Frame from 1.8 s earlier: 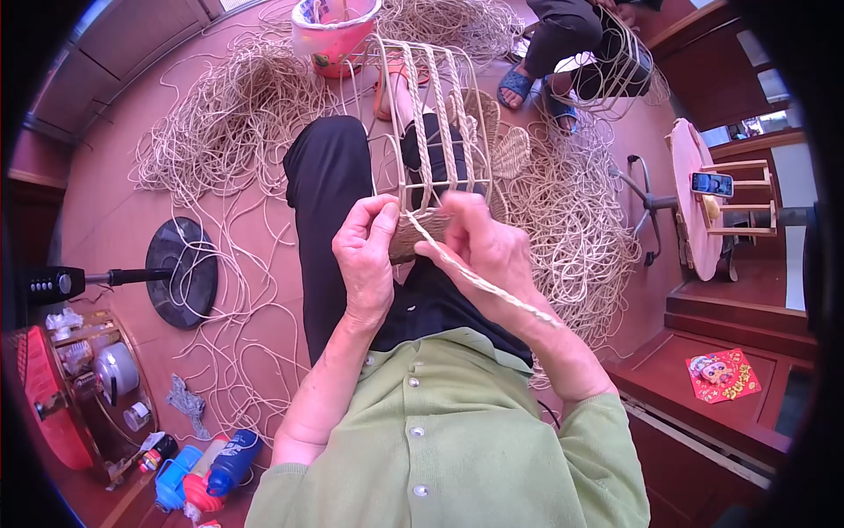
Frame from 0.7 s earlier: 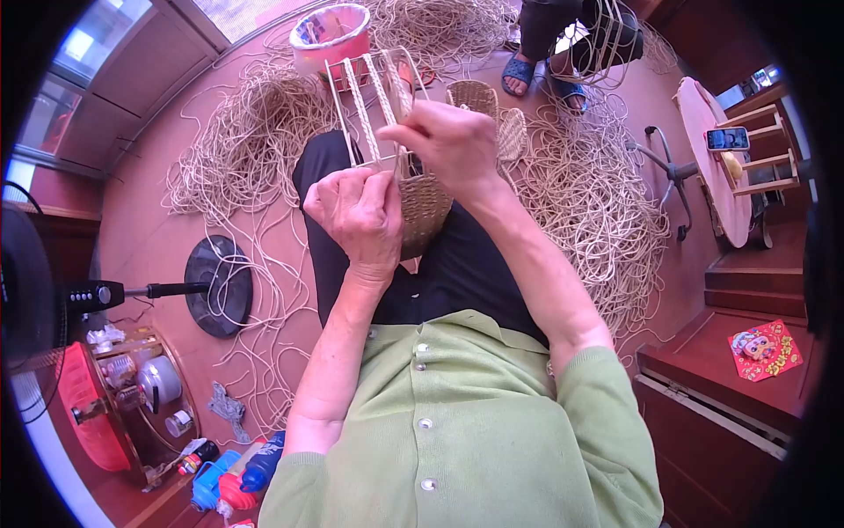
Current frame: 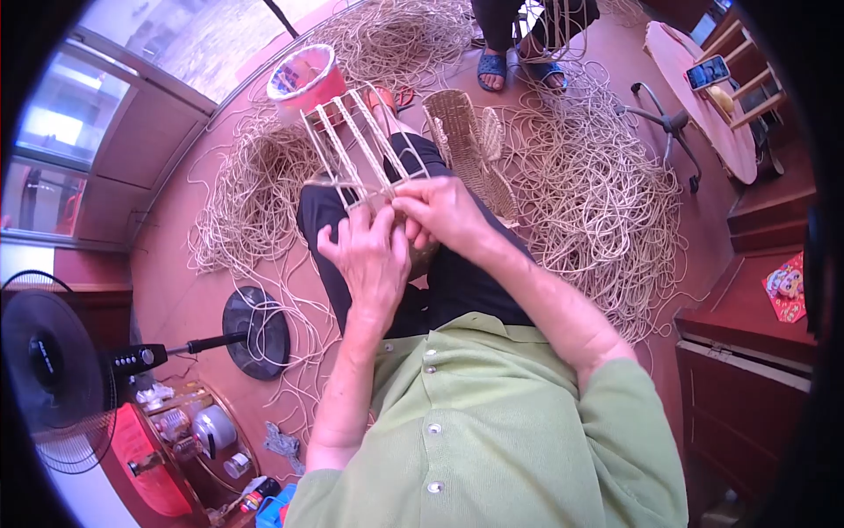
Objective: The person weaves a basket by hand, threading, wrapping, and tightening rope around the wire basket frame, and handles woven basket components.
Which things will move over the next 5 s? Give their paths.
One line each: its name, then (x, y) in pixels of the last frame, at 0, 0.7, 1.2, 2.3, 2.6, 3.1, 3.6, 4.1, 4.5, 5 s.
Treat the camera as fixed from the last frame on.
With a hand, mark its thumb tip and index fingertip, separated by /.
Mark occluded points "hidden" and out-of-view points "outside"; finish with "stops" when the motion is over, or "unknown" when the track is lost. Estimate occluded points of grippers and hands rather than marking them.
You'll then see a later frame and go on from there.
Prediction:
partly woven wire-frame basket: (374, 182) (372, 185) (335, 177) (342, 162) (338, 166) (349, 176) (356, 172) (367, 173) (361, 160) (354, 161)
short straw rope end: (363, 193) (373, 226) (443, 230) (432, 205) (446, 215) (374, 195) (374, 198) (424, 187) (437, 177) (437, 197)
left hand: (396, 230)/(391, 211) (396, 259)/(391, 227) (423, 227)/(421, 206) (444, 209)/(440, 199) (435, 217)/(428, 199) (377, 215)/(371, 209) (378, 217)/(379, 202) (401, 214)/(396, 199) (432, 197)/(428, 184) (434, 198)/(432, 188)
right hand: (397, 203)/(391, 209) (410, 222)/(407, 220) (508, 192)/(468, 211) (445, 212)/(440, 199) (437, 217)/(431, 207) (419, 164)/(406, 171) (397, 203)/(386, 209) (432, 187)/(424, 188) (440, 172)/(456, 176) (442, 203)/(452, 187)

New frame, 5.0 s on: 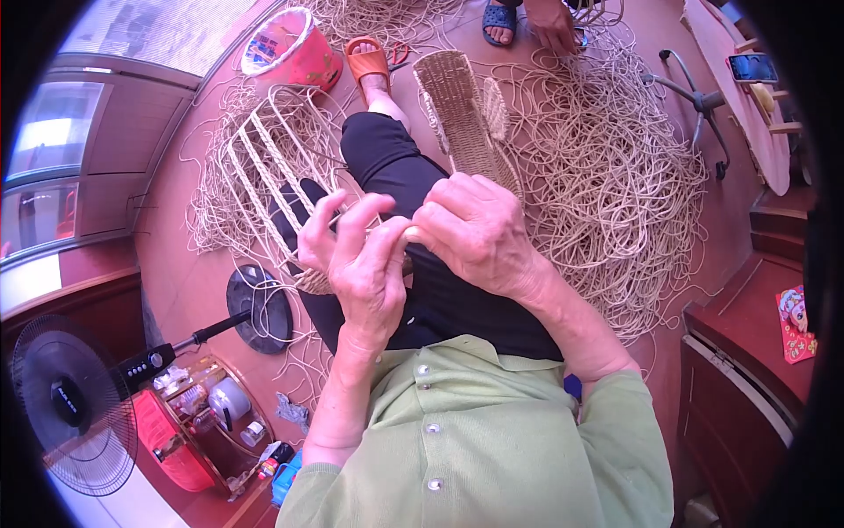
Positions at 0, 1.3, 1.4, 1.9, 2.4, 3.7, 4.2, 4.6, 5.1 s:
partly woven wire-frame basket: (303, 198) (294, 198) (293, 202) (299, 217) (294, 223) (289, 216) (290, 213) (292, 209) (296, 219)
left hand: (406, 234)/(403, 223) (343, 214)/(334, 212) (337, 222)/(325, 212) (319, 256)/(304, 246) (313, 265)/(305, 258) (317, 264)/(307, 258) (317, 259)/(311, 259) (323, 258)/(313, 253) (327, 273)/(315, 257)
right hand: (416, 240)/(429, 220) (344, 205)/(345, 219) (339, 216)/(342, 226) (329, 228)/(325, 228) (319, 254)/(320, 251) (317, 255)/(315, 249) (322, 249)/(323, 246) (329, 244)/(323, 240) (329, 252)/(319, 249)

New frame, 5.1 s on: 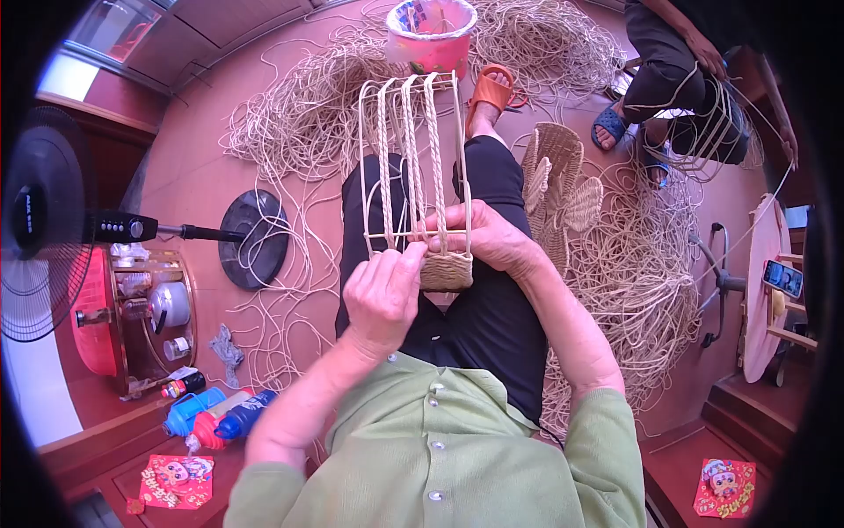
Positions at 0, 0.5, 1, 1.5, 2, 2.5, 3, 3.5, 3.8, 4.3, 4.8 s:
partly woven wire-frame basket: (417, 195) (422, 196) (422, 196) (426, 201) (424, 203) (452, 202) (441, 198) (419, 197) (423, 197) (415, 191) (414, 181)
flower-shaped woven basket: (559, 191) (559, 191) (559, 191) (559, 191) (559, 191) (559, 191) (559, 191) (558, 219) (585, 228) (647, 413) (591, 522)
left hand: (415, 261)/(421, 242) (386, 273)/(416, 242) (414, 275)/(417, 244) (412, 274)/(405, 238) (374, 175)/(401, 178) (395, 196)/(430, 191) (388, 201)/(409, 194) (379, 201)/(397, 194) (383, 193)/(395, 181) (377, 184)/(392, 176) (383, 166)/(401, 168)
right hand: (429, 244)/(413, 234) (430, 243)/(421, 238) (425, 246)/(417, 243) (477, 239)/(459, 223) (467, 186)/(448, 188) (493, 193)/(472, 201) (477, 217)/(483, 191) (577, 268)/(587, 268) (616, 263)/(614, 274) (663, 466)/(662, 457) outside

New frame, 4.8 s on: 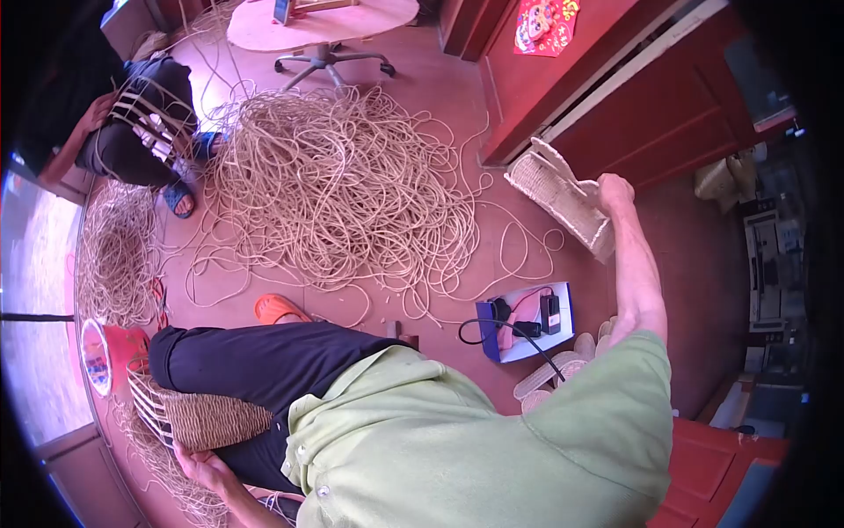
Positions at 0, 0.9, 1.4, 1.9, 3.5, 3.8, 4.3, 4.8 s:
partly woven wire-frame basket: (195, 413) (197, 425) (206, 433) (175, 401) (177, 421) stops
flower-shaped woven basket: (561, 198) (595, 221) (595, 221) (595, 221) hidden hidden hidden hidden
long straw rope strand: hidden hidden hidden hidden (183, 414) (173, 473) (177, 410) (241, 396)
left hand: (173, 445)/(176, 431) (175, 449)/(176, 434) (183, 480)/(177, 474) (170, 415)/(138, 398) outside outside (229, 512)/(200, 489) outside
right hand: (602, 196)/(600, 191) (374, 227)/(369, 210) (293, 156)/(298, 140) (176, 260)/(165, 250) (185, 363)/(185, 342) (165, 435)/(163, 416) (219, 515)/(210, 500) (173, 326)/(179, 313)

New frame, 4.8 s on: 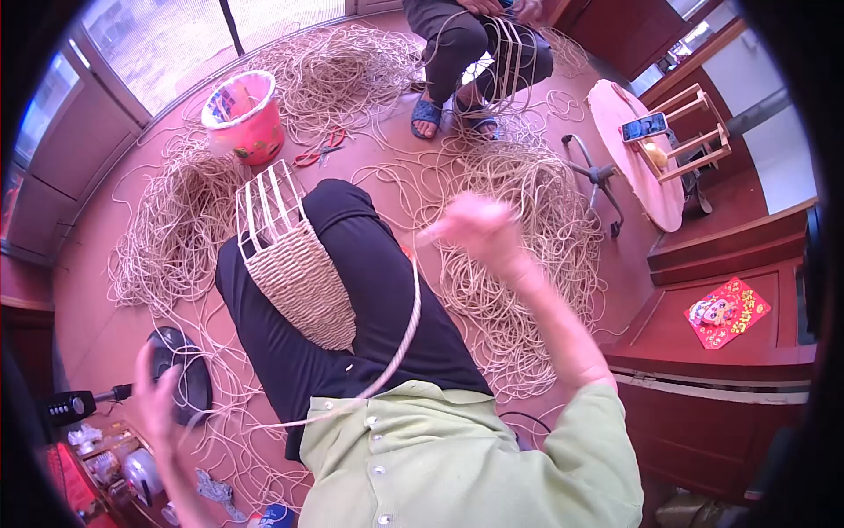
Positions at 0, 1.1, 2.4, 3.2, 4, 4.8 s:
long straw rope strand: (406, 337) (334, 323) (356, 333) (358, 331) (361, 337) (324, 343)
left hand: (171, 372)/(149, 340) (251, 292)/(243, 269) (233, 280)/(268, 256) (221, 268)/(285, 244) (218, 262)/(290, 238) (219, 263)/(293, 240)
right hand: (431, 228)/(447, 229) (440, 198)/(419, 200) (390, 255)/(391, 245) (400, 237)/(401, 230) (349, 252)/(347, 247) (316, 277)/(307, 261)

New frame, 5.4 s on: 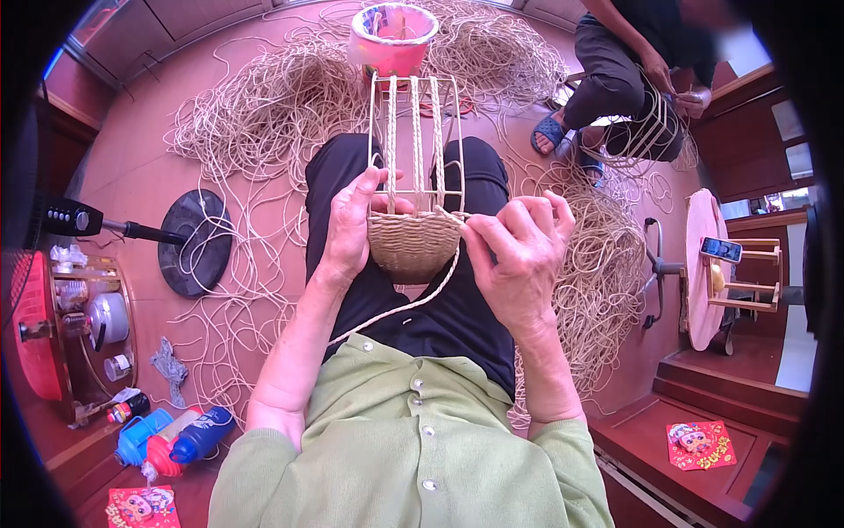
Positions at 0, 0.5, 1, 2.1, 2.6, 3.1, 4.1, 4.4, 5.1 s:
partly woven wire-frame basket: (415, 191) (407, 190) (416, 170) (430, 188) stops
long straw rope strand: (429, 298) (412, 301) (374, 315) (404, 310) (415, 310) (425, 304) (395, 310) (390, 312) (406, 303)
left hand: (369, 167)/(398, 173) (331, 165)/(382, 170) (361, 191)/(382, 183) (294, 216)/(303, 210) (373, 219)/(380, 209) (379, 221)/(389, 208) (333, 185)/(344, 165) (382, 205)/(385, 192) (388, 219)/(392, 207)
right hand: (470, 228)/(476, 224) (438, 209)/(438, 201) (374, 235)/(361, 223) (457, 248)/(483, 218) (466, 184)/(443, 184) (419, 194)/(395, 198) (394, 201)/(379, 203) (383, 200)/(378, 200) (407, 196)/(391, 196)

